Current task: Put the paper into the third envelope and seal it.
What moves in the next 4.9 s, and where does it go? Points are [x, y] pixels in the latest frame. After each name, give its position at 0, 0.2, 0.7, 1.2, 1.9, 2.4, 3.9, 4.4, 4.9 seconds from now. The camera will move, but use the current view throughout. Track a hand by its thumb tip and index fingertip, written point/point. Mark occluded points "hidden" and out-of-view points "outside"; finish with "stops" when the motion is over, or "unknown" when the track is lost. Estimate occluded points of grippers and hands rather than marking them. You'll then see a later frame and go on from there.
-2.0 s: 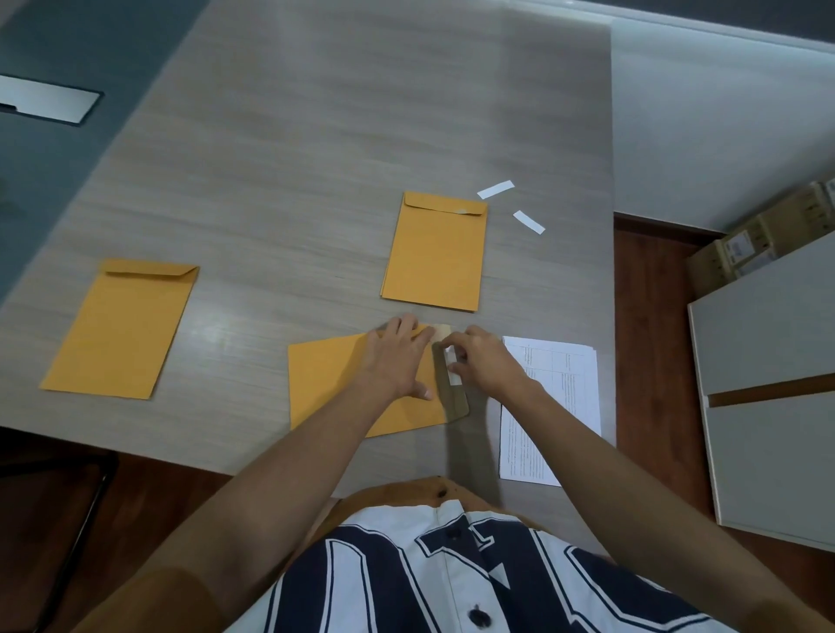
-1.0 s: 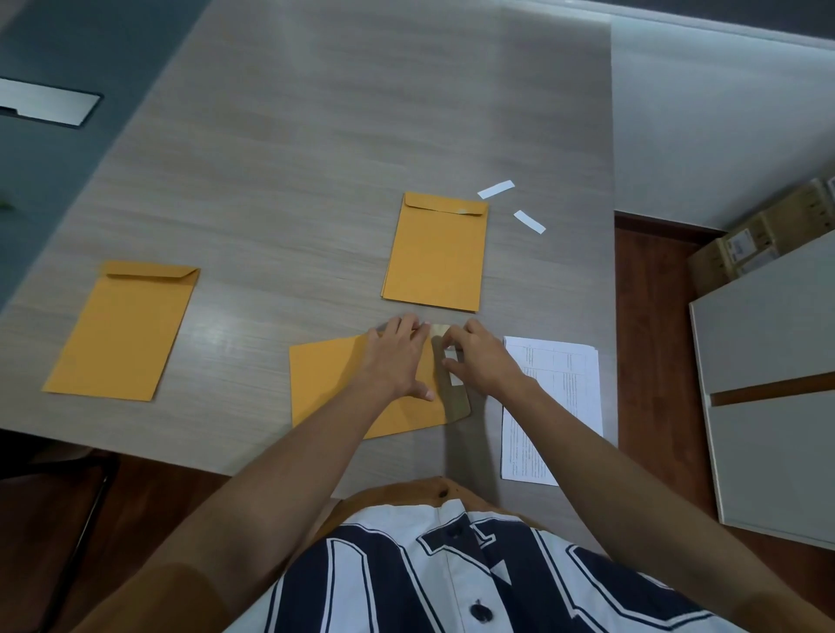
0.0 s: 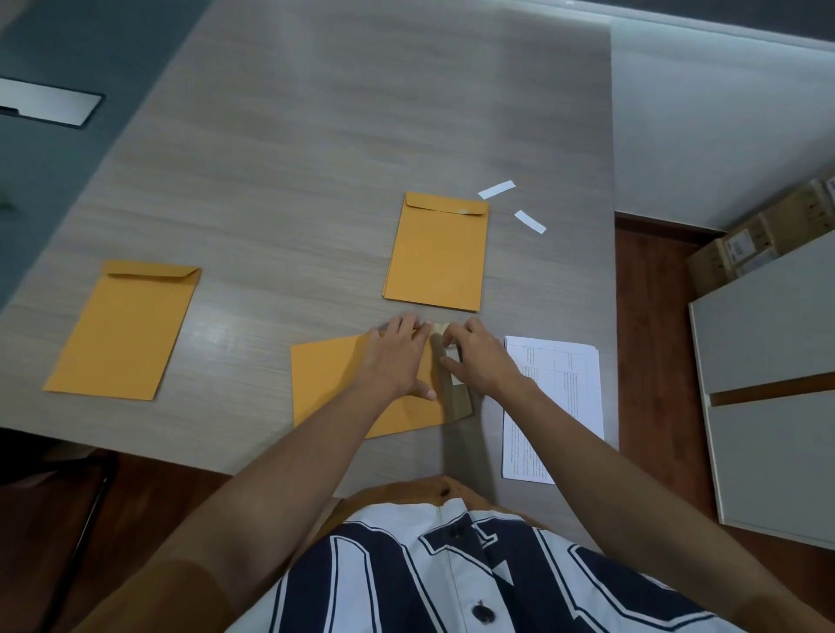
yellow envelope: [374, 382] [374, 383] [375, 382] [375, 382] [375, 383] [376, 383] [382, 428] [367, 441] [369, 444]
white adhesive backing strip: [455, 365] [455, 366] [456, 366] [455, 365] [455, 369] [456, 371] [544, 260] stops
left hand: [438, 392]/[426, 321] [438, 393]/[426, 321] [437, 393]/[426, 321] [437, 392]/[428, 322] [438, 392]/[426, 320] [437, 391]/[427, 319] [374, 386]/[339, 371] [373, 403]/[364, 345] [380, 403]/[382, 357]
right hand: [443, 357]/[447, 343] [444, 357]/[449, 345] [445, 354]/[447, 343] [444, 356]/[446, 338] [446, 352]/[447, 342] [444, 349]/[447, 342] [423, 389]/[443, 338] [411, 404]/[410, 372] [389, 412]/[403, 373]

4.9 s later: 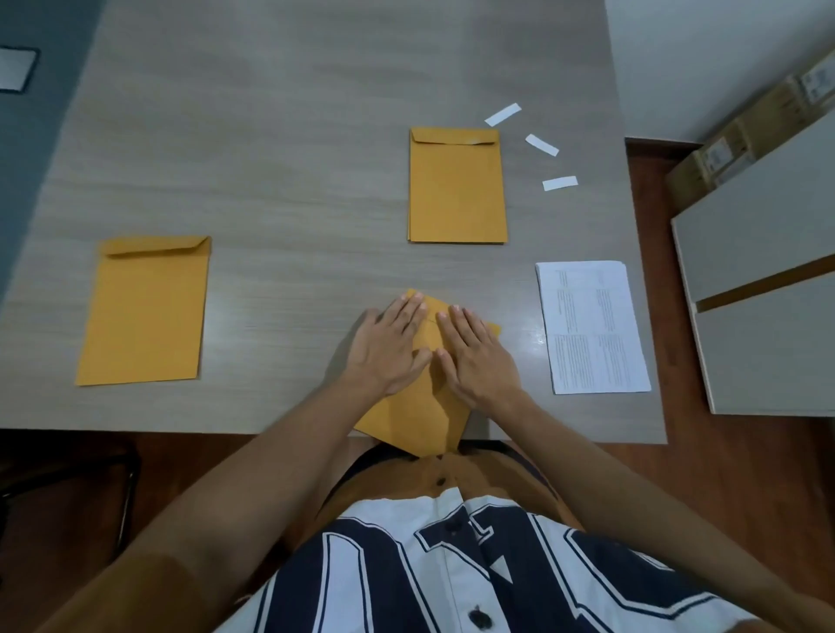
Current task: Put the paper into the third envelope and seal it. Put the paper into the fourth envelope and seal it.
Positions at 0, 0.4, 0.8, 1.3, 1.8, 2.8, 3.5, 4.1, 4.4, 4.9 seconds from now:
yellow envelope: [424, 382] [422, 378] [423, 380] [422, 374] [425, 376] [440, 278] [456, 183] [451, 190] [455, 183] [455, 183]
left hand: [429, 342]/[421, 299] [434, 337]/[421, 298] [477, 360]/[465, 315] [420, 341]/[419, 303] [424, 311]/[421, 294] [420, 212]/[409, 203] [428, 122]/[413, 111] [419, 130]/[403, 111] [414, 142]/[397, 123] [305, 219]/[280, 199]
right hand: [439, 349]/[445, 311] [477, 361]/[481, 324] [483, 359]/[482, 324] [488, 356]/[482, 325] [484, 320]/[490, 325] [473, 213]/[479, 216] [483, 120]/[502, 112] [476, 133]/[494, 121] [458, 135]/[473, 125] [347, 207]/[355, 186]

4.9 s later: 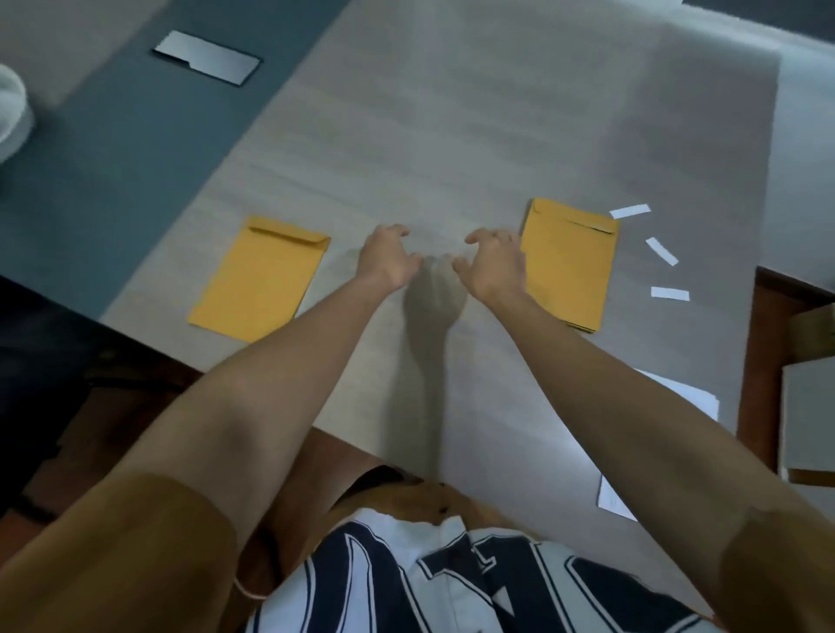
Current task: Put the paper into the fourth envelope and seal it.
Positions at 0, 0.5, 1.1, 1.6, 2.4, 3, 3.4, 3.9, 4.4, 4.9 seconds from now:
yellow envelope: [261, 279] [267, 277] [360, 325] [399, 364] [435, 375] [427, 377] stops
stack of printed white paper: [659, 431] [659, 431] [659, 431] [659, 431] [659, 431] [659, 431] [675, 462] [706, 480] [735, 473] [686, 385]
left hand: [418, 253]/[404, 230] [290, 319]/[265, 293] [361, 364]/[351, 358] [420, 392]/[402, 388] [492, 414]/[489, 349] [576, 392]/[566, 369] [655, 437]/[637, 428] [698, 448]/[677, 434] [730, 461]/[682, 420] [652, 405]/[658, 381]
right hand: [458, 255]/[472, 238] [359, 293]/[368, 271] [413, 320]/[427, 290] [479, 358]/[480, 348] [521, 398]/[531, 397] [669, 406]/[686, 414] [698, 470]/[732, 469] [725, 498]/[734, 492] [755, 484]/[749, 472] [704, 410]/[709, 388]

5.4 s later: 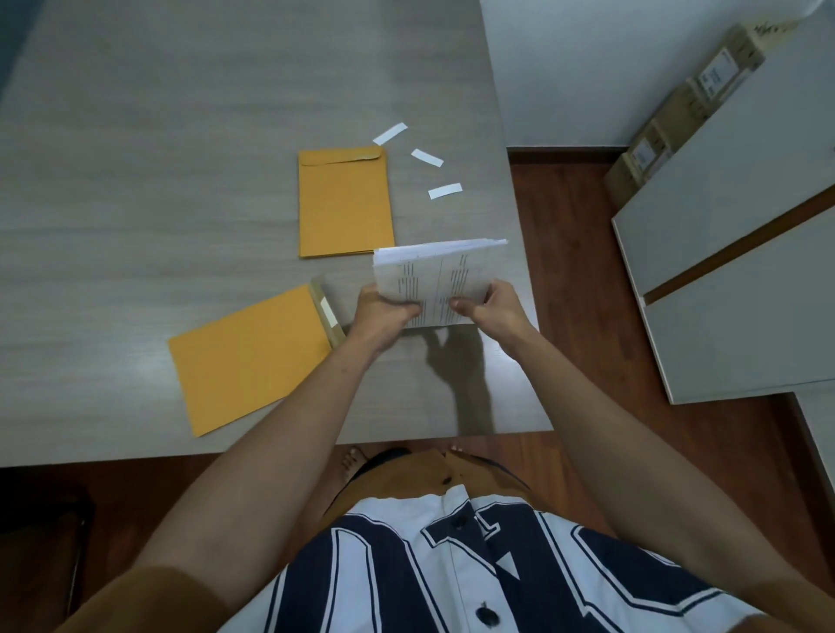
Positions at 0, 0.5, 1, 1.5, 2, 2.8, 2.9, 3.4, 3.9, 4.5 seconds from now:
stack of printed white paper: [437, 283] [362, 244] [321, 259] [365, 278] [363, 285] [364, 301] [367, 306] [368, 314] [350, 321] [345, 331]
left hand: [421, 309]/[415, 289] [375, 282]/[364, 266] [327, 297]/[322, 294] [322, 345]/[306, 361] [334, 340]/[295, 348] [328, 332]/[305, 355] [331, 337]/[304, 356] [311, 386]/[292, 280] [314, 386]/[301, 278] [320, 393]/[303, 284]
right hand: [451, 305]/[455, 287] [421, 287]/[435, 282] [360, 285]/[356, 269] [399, 268]/[383, 252] [399, 275]/[381, 264] [391, 296]/[373, 285] [392, 301]/[377, 290] [397, 301]/[400, 291] [368, 311]/[369, 299] [350, 319]/[348, 318]

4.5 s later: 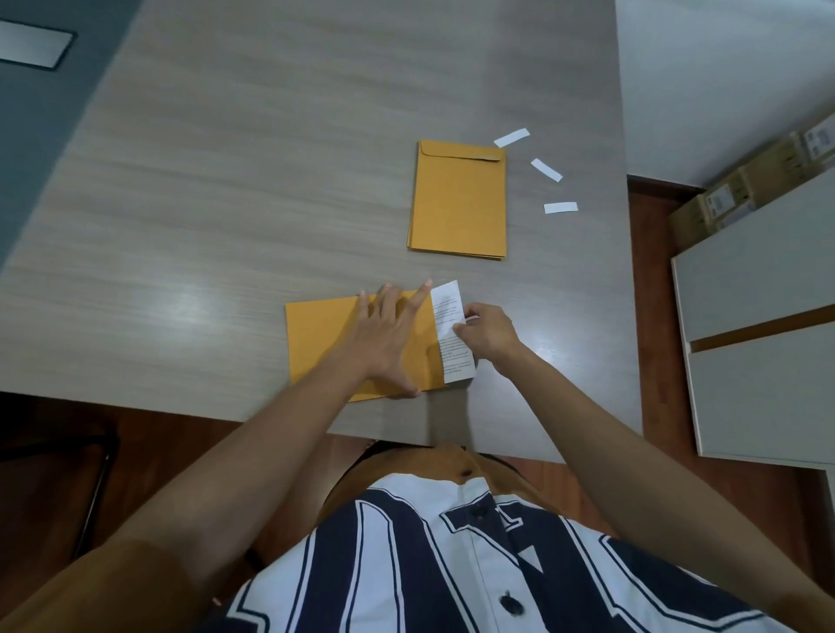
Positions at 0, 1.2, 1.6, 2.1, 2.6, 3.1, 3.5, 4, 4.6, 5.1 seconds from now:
yellow envelope: [368, 346] [365, 352] [364, 353] [366, 352] [369, 353] [408, 366] [453, 360] [449, 362] [447, 368] [441, 365]
white adhesive backing strip: hidden [448, 329] [448, 331] [448, 331] [448, 323] [495, 277] [542, 206] [534, 202] stops
left hand: [421, 393]/[425, 280] [429, 363]/[416, 305] [429, 367]/[417, 307] [429, 366]/[416, 305] [431, 362]/[418, 298] [449, 323]/[413, 295] [452, 325]/[409, 295] [431, 328]/[404, 300] [419, 335]/[412, 310] [399, 329]/[402, 295]
right hand: [459, 324]/[454, 321] [451, 342]/[453, 329] [445, 334]/[446, 314] [441, 327]/[450, 316] [440, 317]/[451, 310] [510, 273]/[512, 271] [564, 219]/[564, 203] [495, 294]/[499, 274] [471, 321]/[476, 303] [435, 327]/[432, 300]

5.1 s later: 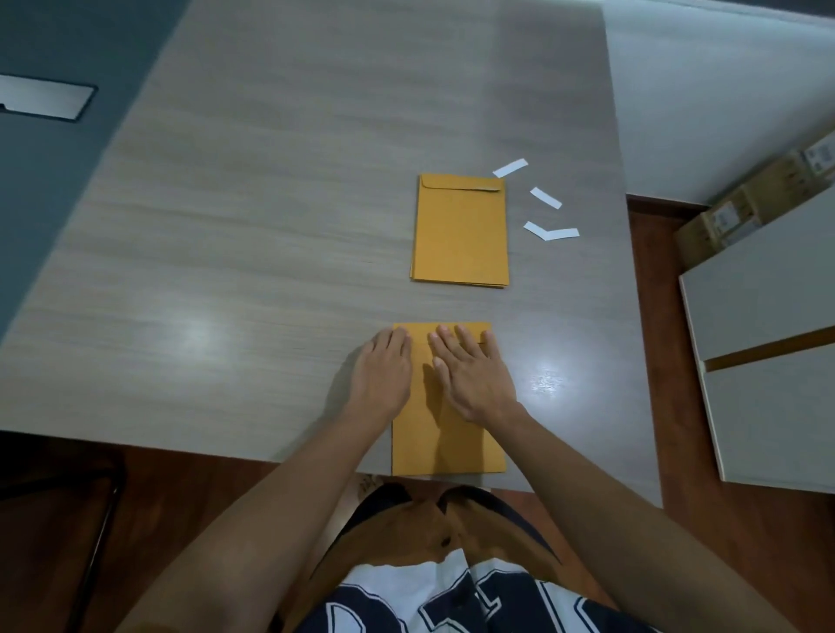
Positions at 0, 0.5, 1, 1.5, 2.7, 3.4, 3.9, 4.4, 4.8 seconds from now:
yellow envelope: [446, 397] [446, 397] [447, 397] [445, 396] [435, 395] [435, 340] [465, 271] [462, 227] [463, 226]
left hand: [403, 360]/[405, 326] [410, 366]/[400, 331] [440, 379]/[431, 337] [421, 370]/[411, 341] [404, 326]/[388, 322] [402, 279]/[401, 284] [431, 210]/[419, 207] [424, 182]/[424, 179] [429, 184]/[423, 181]
right hand: [438, 359]/[435, 331] [486, 354]/[478, 329] [486, 354]/[479, 329] [477, 351]/[480, 338] [464, 330]/[476, 318] [478, 294]/[486, 305] [501, 216]/[512, 229] [502, 180]/[514, 186] [491, 191]/[501, 206]

